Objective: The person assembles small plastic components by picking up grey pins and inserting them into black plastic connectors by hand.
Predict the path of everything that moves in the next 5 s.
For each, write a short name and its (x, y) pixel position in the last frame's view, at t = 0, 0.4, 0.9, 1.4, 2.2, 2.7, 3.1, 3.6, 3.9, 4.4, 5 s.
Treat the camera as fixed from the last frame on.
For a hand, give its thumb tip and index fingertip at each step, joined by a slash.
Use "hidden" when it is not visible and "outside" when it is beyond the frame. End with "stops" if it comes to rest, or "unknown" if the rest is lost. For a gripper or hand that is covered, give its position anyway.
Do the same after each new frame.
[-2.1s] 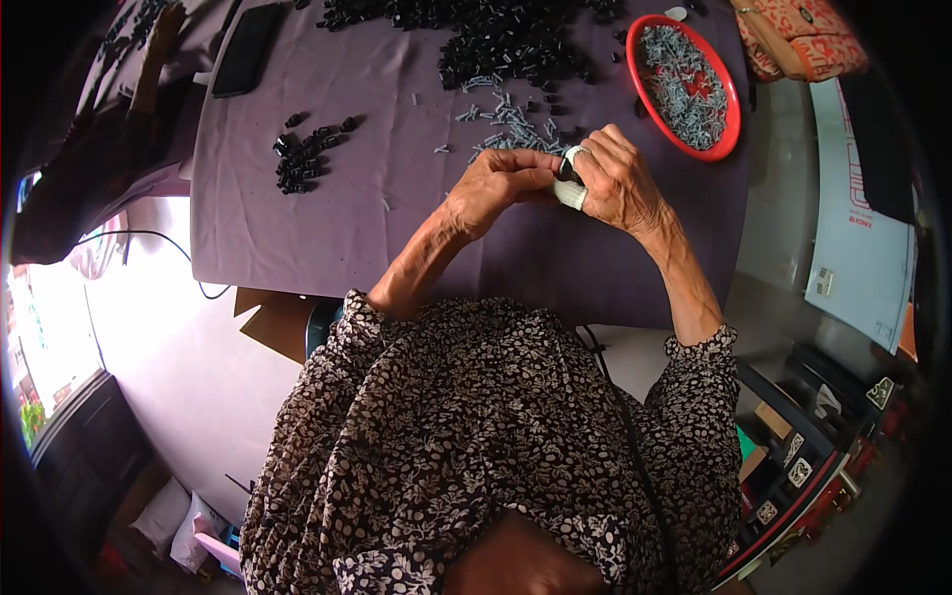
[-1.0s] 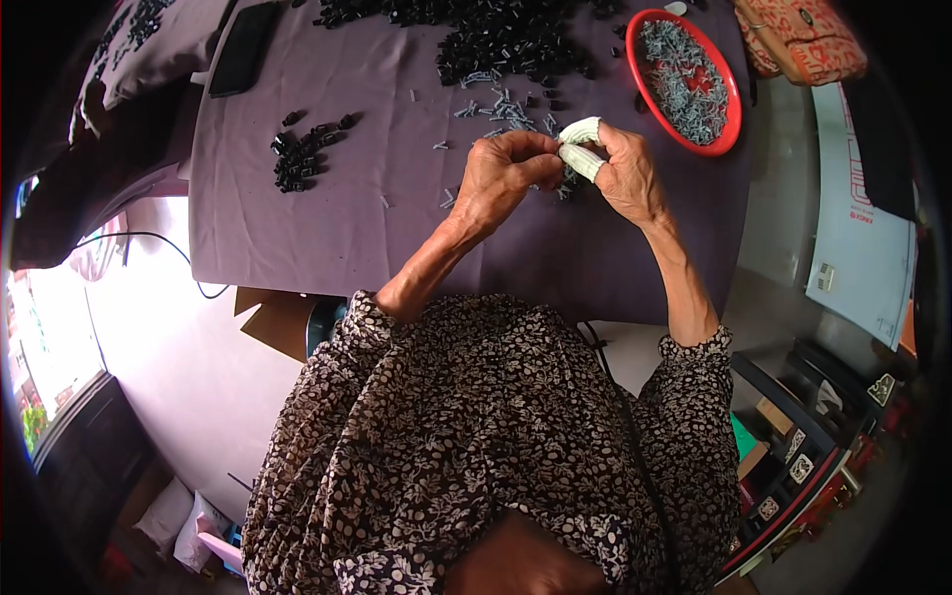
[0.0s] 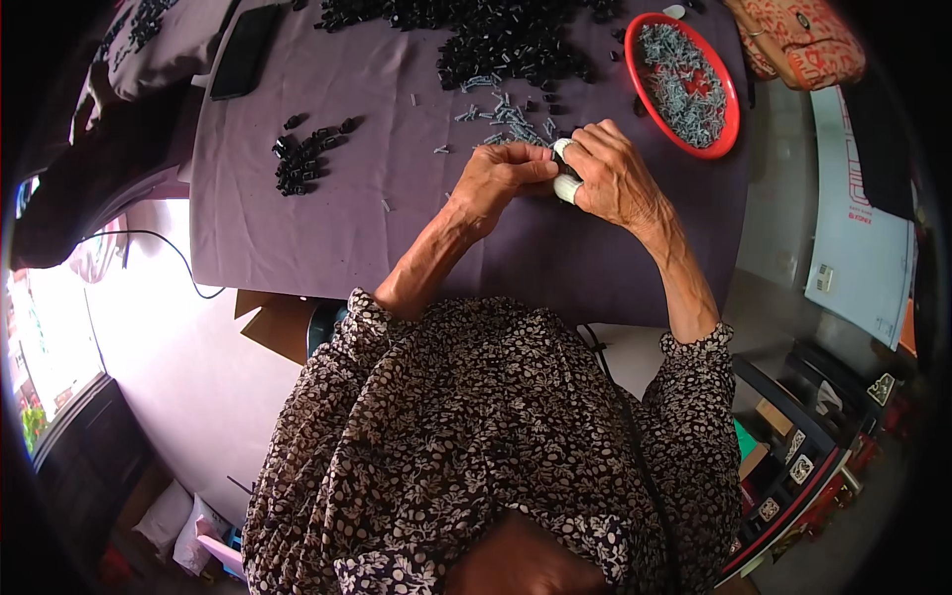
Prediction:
black plastic connector: hidden hidden hidden hidden hidden hidden (492, 158) (433, 136) (434, 117) (493, 129) (474, 151)
left hand: (551, 162)/(554, 163) (558, 164)/(558, 170) (570, 172)/(570, 175) (576, 186)/(576, 192) (331, 133)/(328, 122) (495, 163)/(496, 129) (489, 171)/(488, 160) (424, 138)/(428, 135) (422, 119)/(427, 114) (484, 130)/(487, 127) (468, 153)/(470, 148)
right hand: (576, 169)/(576, 162) (571, 169)/(575, 164) (575, 173)/(593, 174) (589, 182)/(602, 188) (543, 107)/(546, 106) (522, 153)/(523, 139) (520, 134)/(513, 126) (460, 90)/(467, 87) (483, 100)/(485, 93) (552, 138)/(553, 126) (533, 121)/(528, 113)

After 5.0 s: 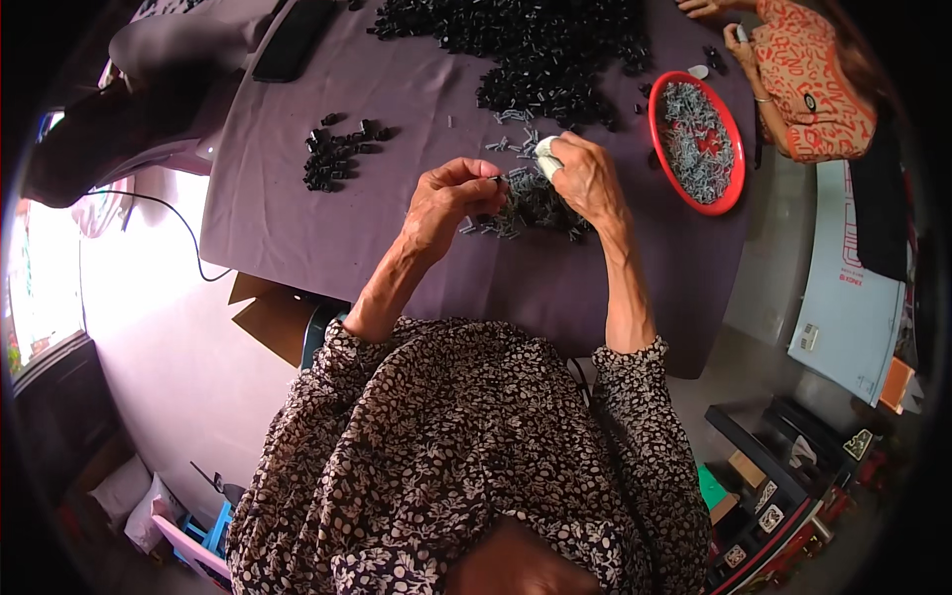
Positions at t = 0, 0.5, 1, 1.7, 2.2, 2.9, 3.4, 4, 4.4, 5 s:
black plastic connector: (497, 180) (496, 152) (531, 158) (517, 180) (516, 177) (533, 165) (557, 153) (595, 155) stops
grey pin: hidden (512, 149) (540, 156) hidden hidden hidden hidden hidden hidden hidden
black plastic cap: hidden hidden hidden hidden hidden hidden (567, 156) (613, 147) stops
left hand: (491, 181)/(494, 176) (487, 153)/(493, 148) (525, 159)/(530, 152) (508, 193)/(512, 182) (511, 181)/(515, 177) (528, 173)/(530, 167) (556, 157)/(562, 149) (585, 161)/(590, 153) (589, 163)/(592, 150) (593, 164)/(594, 151)
right hand: (553, 160)/(549, 152) (537, 153)/(533, 151) (553, 160)/(548, 133) (535, 184)/(534, 175) (620, 184)/(614, 169) (573, 163)/(580, 150) (578, 166)/(579, 145) (621, 155)/(618, 137) (617, 161)/(618, 142) (610, 162)/(612, 140)

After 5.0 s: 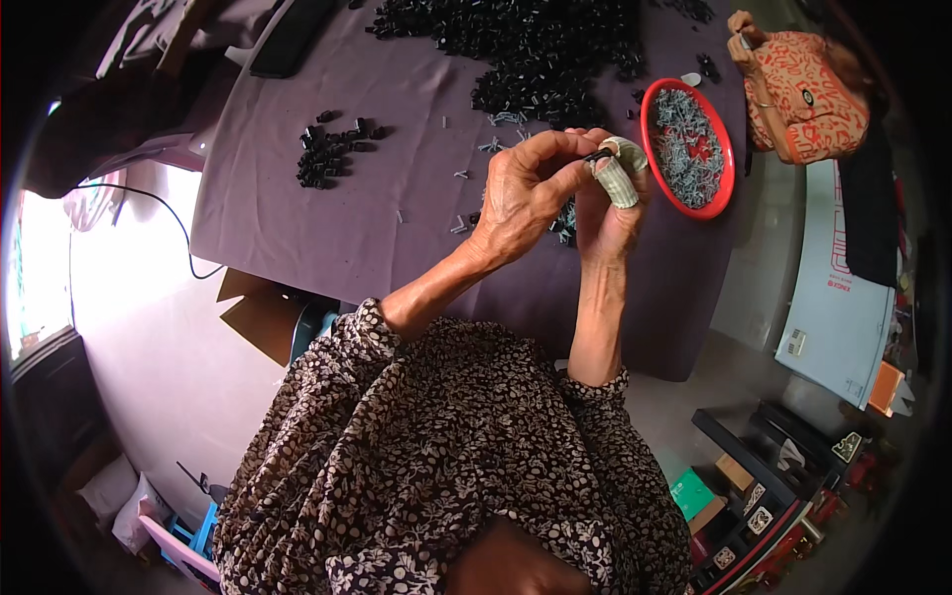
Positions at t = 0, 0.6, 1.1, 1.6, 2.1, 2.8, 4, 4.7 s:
black plastic connector: (591, 158) (588, 157) (581, 158) (568, 152) (568, 159) hidden hidden hidden
black plastic cap: (604, 153) (596, 154) (585, 157) (571, 151) (570, 161) hidden hidden hidden
left hand: (589, 166)/(590, 153) (581, 163)/(587, 152) (577, 166)/(577, 156) (565, 156)/(566, 157) (561, 160)/(565, 166) (566, 192)/(567, 196) (586, 222)/(580, 226) (538, 183)/(539, 176)
right hand: (606, 164)/(609, 143) (610, 166)/(611, 143) (605, 167)/(597, 143) (589, 175)/(589, 153) (581, 181)/(583, 163) (575, 201)/(585, 200) (591, 220)/(603, 224) (581, 164)/(582, 149)

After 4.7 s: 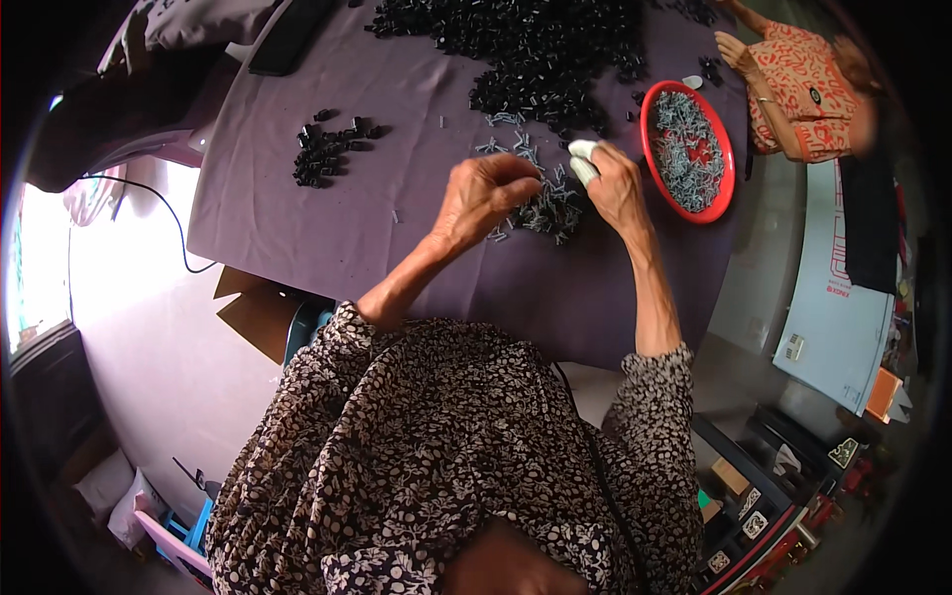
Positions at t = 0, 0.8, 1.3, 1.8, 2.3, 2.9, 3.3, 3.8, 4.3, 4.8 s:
black plastic connector: hidden (559, 149) (535, 174) (451, 154) (435, 145) (433, 138) (487, 146) (517, 168) (531, 199) (513, 168)
grey pin: hidden hidden hidden hidden hidden hidden (496, 146) (522, 166) (538, 162) (555, 157)
left hand: (533, 184)/(535, 177) (498, 156)/(498, 140) (526, 181)/(528, 179) (444, 154)/(449, 152) (428, 146)/(433, 140) (423, 139)/(429, 135) (478, 147)/(484, 143) (502, 184)/(508, 173) (523, 208)/(528, 201) (506, 165)/(511, 163)
right hand: (577, 165)/(578, 149) (566, 153)/(558, 149) (542, 172)/(539, 160) (540, 141)/(534, 129) (464, 127)/(461, 118) (467, 132)/(463, 130) (504, 149)/(501, 121) (529, 176)/(522, 145) (577, 162)/(573, 149) (566, 136)/(566, 128)

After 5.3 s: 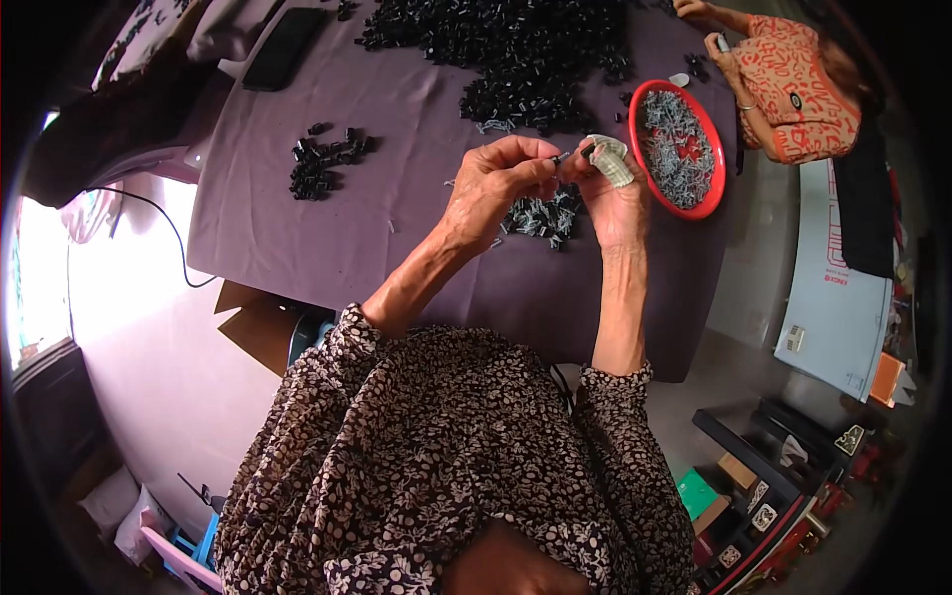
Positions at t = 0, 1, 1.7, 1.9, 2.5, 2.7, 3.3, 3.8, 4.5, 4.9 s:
black plastic connector: (555, 161) (569, 167) (569, 165) (574, 164) (565, 162) (560, 164) (556, 162) hidden hidden hidden
black plastic cap: (588, 150) (581, 165) (575, 165) (580, 164) (568, 161) (566, 162) (559, 164) hidden hidden hidden
left hand: (551, 161)/(554, 160) (563, 165)/(569, 163) (563, 171)/(568, 162) (565, 168)/(570, 160) (561, 164)/(565, 159) (559, 169)/(563, 165) (547, 163)/(553, 166) (548, 168)/(554, 173) (572, 200)/(573, 206) (579, 218)/(576, 219)
right hand: (602, 152)/(585, 147) (586, 174)/(587, 155) (598, 167)/(590, 144) (598, 167)/(586, 145) (583, 162)/(578, 143) (580, 159)/(573, 145) (569, 182)/(568, 151) (562, 185)/(557, 154) (561, 204)/(589, 202) (569, 215)/(595, 216)

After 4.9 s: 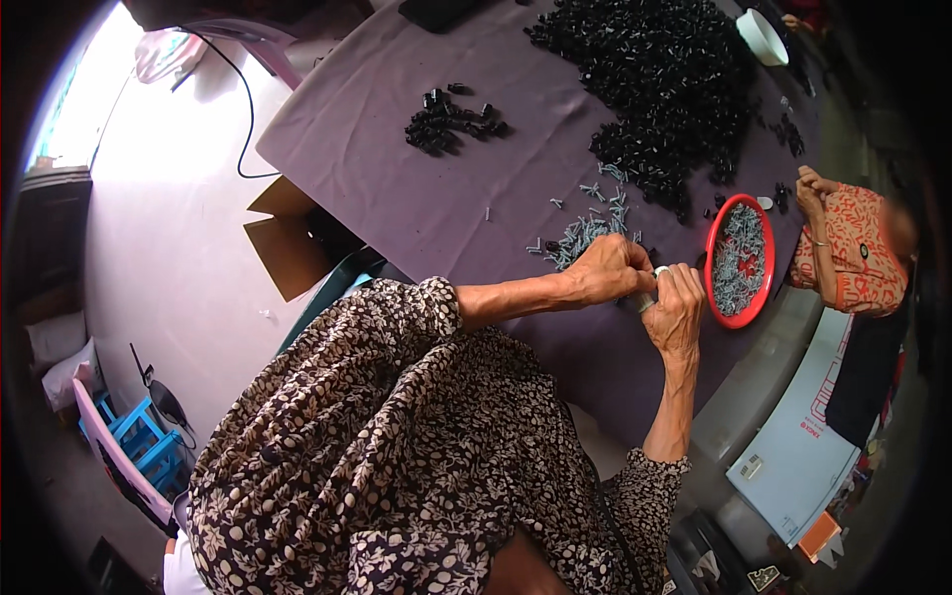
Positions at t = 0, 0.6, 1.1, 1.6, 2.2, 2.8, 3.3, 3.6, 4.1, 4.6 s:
black plastic connector: hidden hidden hidden hidden hidden (646, 215) (630, 218) (602, 181) (542, 143) (588, 169)
grey pin: (488, 213) (488, 213) (488, 213) (488, 213) (488, 213) (488, 213) (488, 213) (488, 213) (541, 208) (600, 204)
left hand: (649, 283)/(643, 282) (640, 297)/(632, 298) (532, 161)/(534, 151) (491, 209)/(488, 186) (537, 187)/(544, 179) (617, 233)/(619, 223) (625, 227)/(631, 215) (598, 185)/(601, 179) (534, 139)/(537, 136) (577, 159)/(588, 158)
right hand: (640, 277)/(661, 287) (628, 287)/(654, 298) (658, 217)/(662, 204) (649, 212)/(642, 195) (625, 197)/(635, 191) (653, 218)/(644, 214) (638, 225)/(628, 219) (626, 217)/(622, 205) (488, 208)/(492, 208) (607, 212)/(608, 200)

